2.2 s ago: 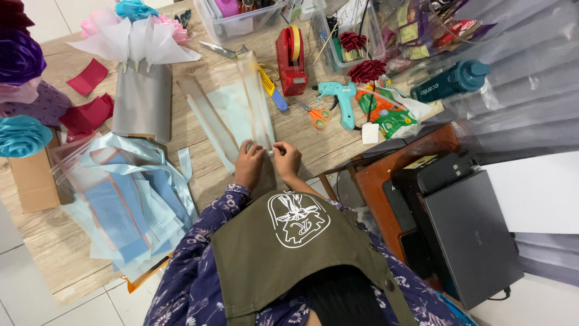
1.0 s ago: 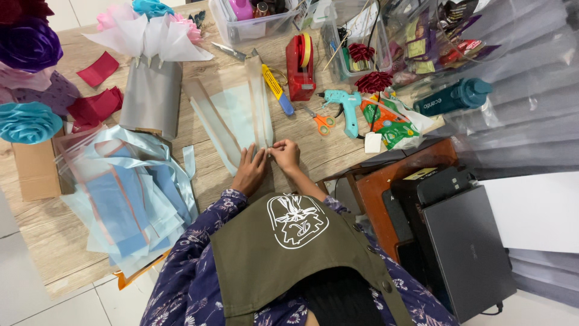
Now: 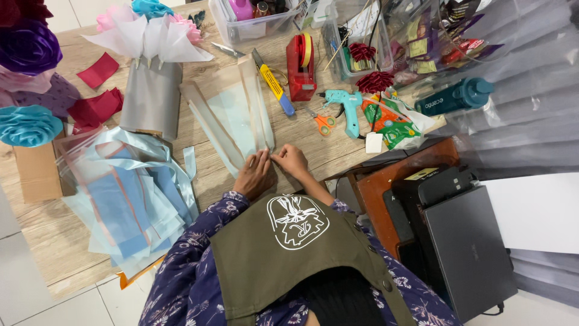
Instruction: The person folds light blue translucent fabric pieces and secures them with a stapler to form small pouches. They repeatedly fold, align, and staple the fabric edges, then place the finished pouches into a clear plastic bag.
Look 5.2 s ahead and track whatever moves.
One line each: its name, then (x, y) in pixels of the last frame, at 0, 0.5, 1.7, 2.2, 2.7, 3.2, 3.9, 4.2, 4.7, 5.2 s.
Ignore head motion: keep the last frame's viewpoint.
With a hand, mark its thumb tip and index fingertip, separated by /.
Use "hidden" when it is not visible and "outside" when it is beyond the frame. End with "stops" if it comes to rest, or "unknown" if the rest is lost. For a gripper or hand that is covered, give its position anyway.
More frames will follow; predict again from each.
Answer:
light blue translucent wrapping sheet: (234, 115) (233, 104) stops
left hand: (270, 173)/(269, 158) (276, 171)/(268, 147) (278, 171)/(271, 142) (278, 171)/(270, 143) stops
right hand: (273, 155)/(281, 157) (309, 96)/(309, 93) (306, 99)/(308, 99) (311, 105)/(313, 107) (273, 147)/(274, 147) (269, 144)/(272, 142) stops

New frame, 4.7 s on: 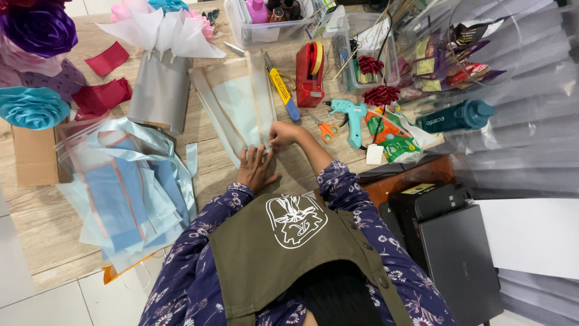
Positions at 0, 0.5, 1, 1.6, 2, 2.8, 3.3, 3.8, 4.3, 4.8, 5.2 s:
left hand: (278, 175)/(272, 149) (278, 176)/(272, 148) (277, 175)/(272, 146) (277, 174)/(272, 147) (277, 176)/(271, 150) (277, 175)/(269, 147) (276, 173)/(269, 147) (277, 168)/(269, 147) (274, 152)/(270, 145) (278, 143)/(270, 142) (276, 144)/(272, 145)
right hand: (269, 147)/(271, 147) (270, 146)/(273, 144) (271, 145)/(272, 136) (272, 135)/(273, 133) (274, 134)/(274, 135) (276, 142)/(279, 139) stops

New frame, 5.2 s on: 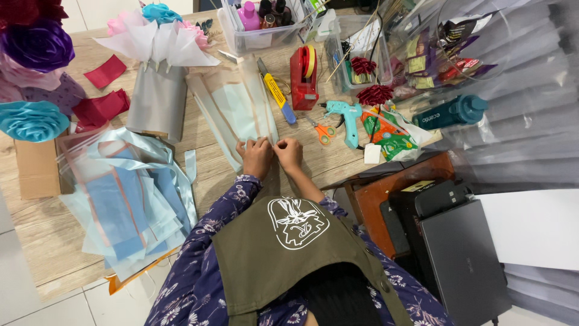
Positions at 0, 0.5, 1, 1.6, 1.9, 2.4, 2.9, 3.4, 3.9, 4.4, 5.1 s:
light blue translucent wrapping sheet: (235, 110) (239, 108) (238, 107) (238, 107) (235, 106) (235, 109) (232, 111) (230, 110) (230, 107) (233, 107) (240, 89)
left hand: (273, 146)/(269, 147) (274, 148)/(270, 148) (269, 156)/(269, 147) (270, 157)/(271, 149) (270, 157)/(270, 148) (270, 158)/(270, 147) (270, 156)/(271, 149) (272, 161)/(270, 145) (267, 145)/(263, 145) (262, 147)/(262, 147) (256, 142)/(254, 145)
right hand: (275, 145)/(277, 144) (273, 147)/(280, 140) (272, 148)/(279, 142) (273, 147)/(277, 142) (273, 144)/(276, 140) (272, 145)/(276, 139) (276, 140)/(275, 139) (272, 144)/(278, 136) (265, 145)/(277, 135) (266, 148)/(273, 138) (298, 113)/(297, 114)

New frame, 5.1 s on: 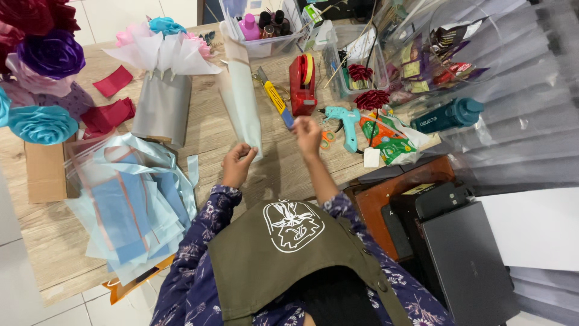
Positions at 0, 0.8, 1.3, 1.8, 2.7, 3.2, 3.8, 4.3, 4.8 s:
left hand: (255, 149)/(253, 152) (239, 140)/(239, 141) (239, 142)/(240, 144) (240, 142)/(240, 144) (239, 143)/(237, 143) stops
right hand: (296, 119)/(295, 121) (310, 93)/(312, 97) (309, 106)/(312, 107) (312, 120)/(313, 120) (245, 141)/(251, 118) (243, 142)/(248, 120) (244, 147)/(243, 144) stops

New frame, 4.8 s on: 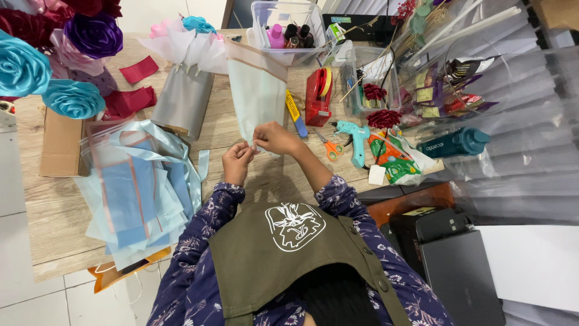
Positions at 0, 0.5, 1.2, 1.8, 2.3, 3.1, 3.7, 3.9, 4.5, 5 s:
light blue translucent wrapping sheet: (258, 95) (258, 95) (258, 97) (247, 96) (250, 88) (261, 124) stops
left hand: (255, 146)/(251, 142) (256, 146)/(252, 142) (256, 146)/(252, 141) (249, 141)/(249, 142) (269, 149)/(273, 138) (254, 165)/(240, 156) (260, 164)/(245, 158) (256, 170)/(246, 163) (267, 179)/(265, 177) (265, 173)/(262, 172)
right hand: (256, 143)/(257, 143) (255, 144)/(256, 144) (255, 142)/(259, 141) (261, 137)/(277, 137) (274, 143)/(272, 135) (290, 156)/(296, 156) (296, 154)/(301, 155) (304, 162)/(305, 162) (266, 177)/(271, 171) (268, 176)/(269, 172)

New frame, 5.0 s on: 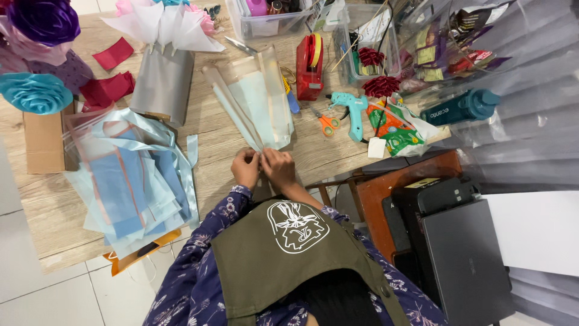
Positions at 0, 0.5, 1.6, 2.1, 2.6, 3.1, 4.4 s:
light blue translucent wrapping sheet: (254, 102) (256, 101) (252, 102) (255, 100) (257, 98) (259, 97) (256, 85)
left hand: (259, 153)/(256, 152) (257, 151)/(252, 151) (260, 153)/(257, 152) (260, 153)/(257, 150) (260, 154)/(260, 149) (264, 163)/(263, 148) (268, 163)/(262, 141)
right hand: (261, 156)/(262, 152) (261, 156)/(261, 152) (263, 153)/(265, 146) (265, 152)/(271, 145) (265, 154)/(270, 146) (264, 160)/(264, 153) (316, 81)/(316, 82)

